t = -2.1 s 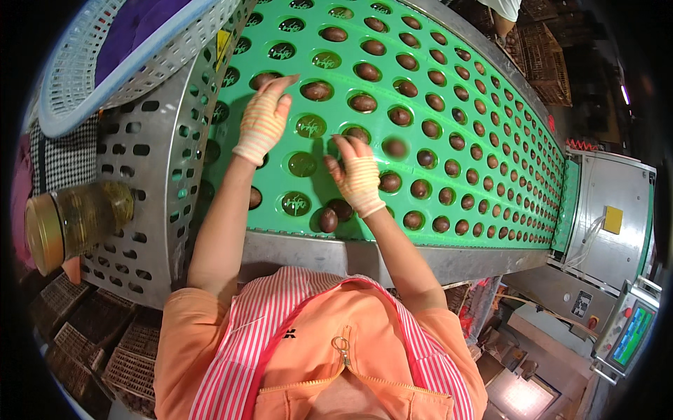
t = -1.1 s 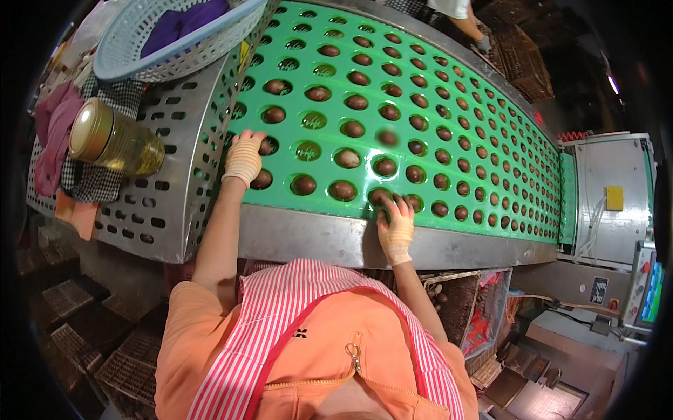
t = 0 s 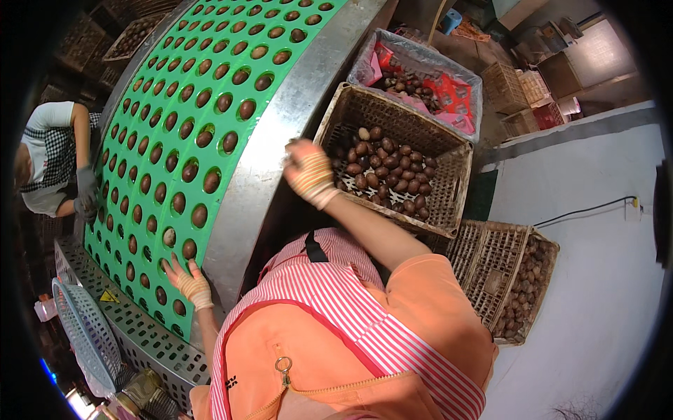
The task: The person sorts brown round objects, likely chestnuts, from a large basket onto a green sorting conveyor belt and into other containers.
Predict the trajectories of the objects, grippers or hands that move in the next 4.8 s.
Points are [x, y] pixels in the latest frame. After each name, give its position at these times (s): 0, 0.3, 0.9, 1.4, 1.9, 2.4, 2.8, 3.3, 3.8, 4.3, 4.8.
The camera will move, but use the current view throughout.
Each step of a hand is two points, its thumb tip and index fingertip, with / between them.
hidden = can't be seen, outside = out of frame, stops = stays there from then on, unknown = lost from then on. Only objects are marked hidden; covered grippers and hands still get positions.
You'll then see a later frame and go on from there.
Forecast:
handful of brown eggs: hidden hidden [364, 161] [364, 155] [384, 147] [232, 198] [205, 212] [175, 179] [179, 229] hidden hidden
left hand: [189, 263]/[169, 256] [211, 277]/[190, 275] [217, 278]/[199, 277] [214, 278]/[198, 277] [221, 275]/[203, 274] [242, 204]/[220, 183] [174, 253]/[153, 244] [207, 233]/[191, 217] [213, 270]/[202, 257] [225, 269]/[218, 256] [308, 186]/[304, 181]
right hand: [282, 166]/[280, 154] [371, 158]/[379, 142] [360, 171]/[366, 155] [361, 170]/[365, 155] [371, 151]/[378, 144] [243, 210]/[222, 190] [206, 222]/[199, 211] [177, 185]/[172, 180] [185, 241]/[175, 237] [261, 234]/[259, 226] [385, 201]/[397, 199]

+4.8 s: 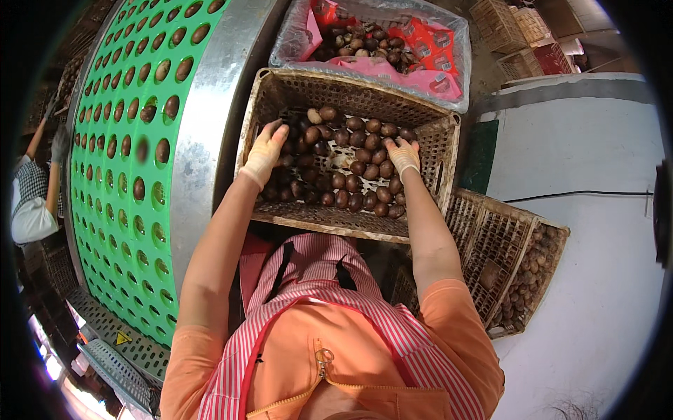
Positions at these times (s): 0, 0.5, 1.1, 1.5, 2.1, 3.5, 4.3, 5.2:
double handful of brown eggs: hidden [352, 163] [347, 164] [345, 162] [339, 165] [130, 187] [149, 206] hidden
left hand: [286, 126]/[282, 123] [305, 125]/[292, 126] [347, 161]/[337, 141] [352, 159]/[336, 141] [327, 179]/[320, 148] [124, 202]/[113, 192] [143, 227]/[135, 207] [171, 224]/[155, 210]
right hand: [388, 140]/[402, 138] [378, 141]/[381, 151] [359, 142]/[353, 152] [354, 137]/[349, 149] [337, 147]/[330, 154] [120, 162]/[105, 166] [149, 193]/[133, 181] [215, 247]/[204, 240]

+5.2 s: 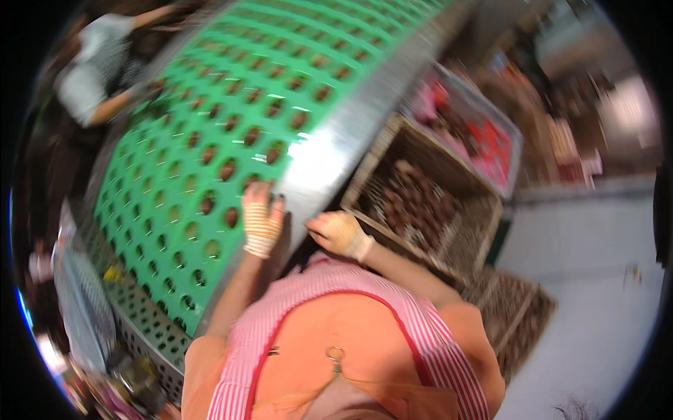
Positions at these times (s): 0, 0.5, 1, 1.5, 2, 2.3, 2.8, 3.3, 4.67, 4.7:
handful of brown eggs: hidden hidden [383, 189] [383, 195] [407, 200] [324, 225] [195, 222] [181, 203] hidden hidden
handful of brown eggs: hidden hidden [422, 209] [420, 207] [428, 199] [427, 173] [197, 179] [190, 153] hidden hidden
left hand: [281, 203]/[273, 185] [392, 198]/[396, 182] [385, 203]/[389, 189] [383, 201]/[385, 188] [422, 190]/[418, 188] [325, 228]/[338, 212] [205, 226]/[189, 215] [184, 198]/[175, 193] [304, 181]/[302, 164] [329, 184]/[328, 166]
right hand: [314, 238]/[306, 229] [432, 210]/[436, 202] [413, 209]/[425, 200] [410, 212]/[419, 199] [428, 195]/[431, 192] [428, 157]/[421, 152] [188, 194]/[189, 176] [190, 162]/[191, 144] [423, 197]/[424, 189] [426, 197]/[427, 188]

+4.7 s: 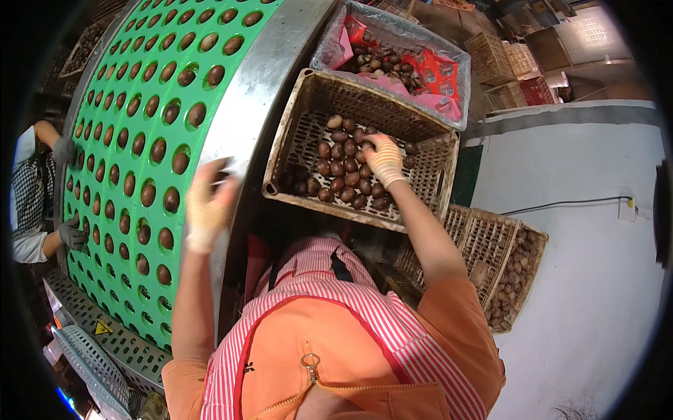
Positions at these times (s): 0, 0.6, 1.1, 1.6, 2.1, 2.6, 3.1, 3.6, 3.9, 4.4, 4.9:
handful of brown eggs: hidden hidden [327, 153] [340, 151] [270, 229] [155, 318] [137, 304] [121, 301] [136, 303] hidden hidden
handful of brown eggs: hidden hidden [355, 165] [361, 160] [279, 189] [142, 302] [127, 277] [113, 273] [147, 294] hidden hidden
left hand: [228, 183]/[223, 163] [331, 159]/[339, 145] [325, 156]/[330, 152] [336, 165]/[345, 144] [289, 250]/[282, 213] [162, 314]/[150, 313] [136, 298]/[129, 299] [119, 302]/[113, 299] [136, 301]/[131, 301] [149, 307]/[143, 307] [141, 270]/[124, 266]
right hand: [360, 147]/[360, 137] [354, 161]/[363, 138] [352, 175]/[354, 161] [352, 167]/[356, 154] [263, 178]/[258, 173] [152, 314]/[142, 300] [134, 282]/[123, 277] [125, 273]/[114, 280] [169, 308]/[147, 304] [172, 305]/[157, 296] [362, 141]/[367, 134]

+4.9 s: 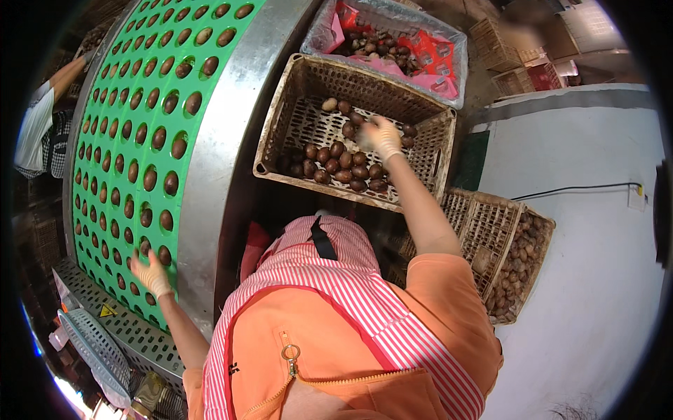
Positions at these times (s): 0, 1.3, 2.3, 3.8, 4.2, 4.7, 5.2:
handful of brown eggs: hidden [305, 153] [170, 278] [174, 297] hidden hidden hidden
handful of brown eggs: hidden [343, 151] [356, 118] [204, 188] [170, 238] [186, 220] [204, 211]
brown egg: hidden hidden hidden hidden [154, 231] [150, 270] [146, 298]
left hand: [150, 254]/[133, 251] [296, 174]/[302, 156] [161, 273]/[165, 263] [179, 292]/[170, 289] [146, 247]/[159, 213] [158, 276]/[143, 274] [156, 300]/[149, 296]
right hand: [358, 125]/[363, 118] [340, 170]/[338, 144] [346, 129]/[350, 111] [200, 178]/[194, 176] [188, 244]/[162, 237] [183, 236]/[166, 218] [190, 213]/[187, 202]

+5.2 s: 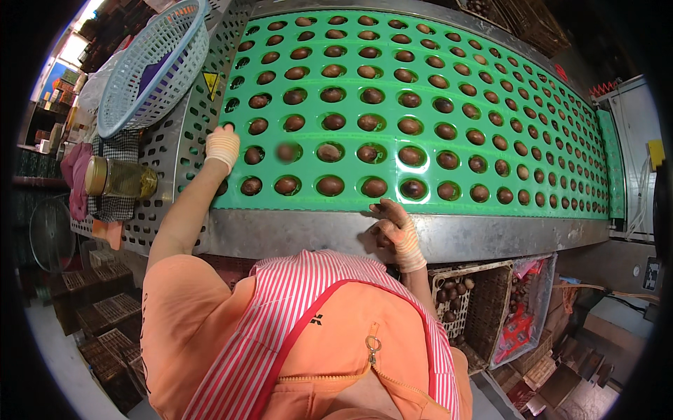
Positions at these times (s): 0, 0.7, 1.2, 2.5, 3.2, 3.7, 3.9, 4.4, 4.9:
handful of brown eggs: [383, 231] [349, 156] [365, 128] hidden hidden hidden hidden hidden hidden
brown egg: [226, 129] [285, 123] [345, 153] hidden hidden hidden hidden hidden hidden
handful of brown eggs: hidden hidden hidden [420, 283] [439, 295] [327, 173] [324, 161] [321, 135] [328, 133]
handful of brown eggs: hidden hidden hidden [425, 299] [418, 295] [458, 302] [428, 204] [362, 132] [381, 129]
left hand: [228, 145]/[230, 133] [290, 129]/[290, 119] [339, 161]/[344, 157] [405, 278]/[417, 288] [448, 302]/[448, 292] [340, 192]/[340, 169] [327, 175]/[325, 152] [318, 148]/[325, 125] [334, 122]/[347, 107]
right hand: [382, 220]/[381, 200] [344, 153]/[342, 147] [358, 127]/[356, 117] [416, 300]/[429, 290] [402, 296]/[414, 287] [471, 295]/[469, 285] [416, 211]/[427, 192] [355, 139]/[366, 122] [373, 129]/[370, 115]

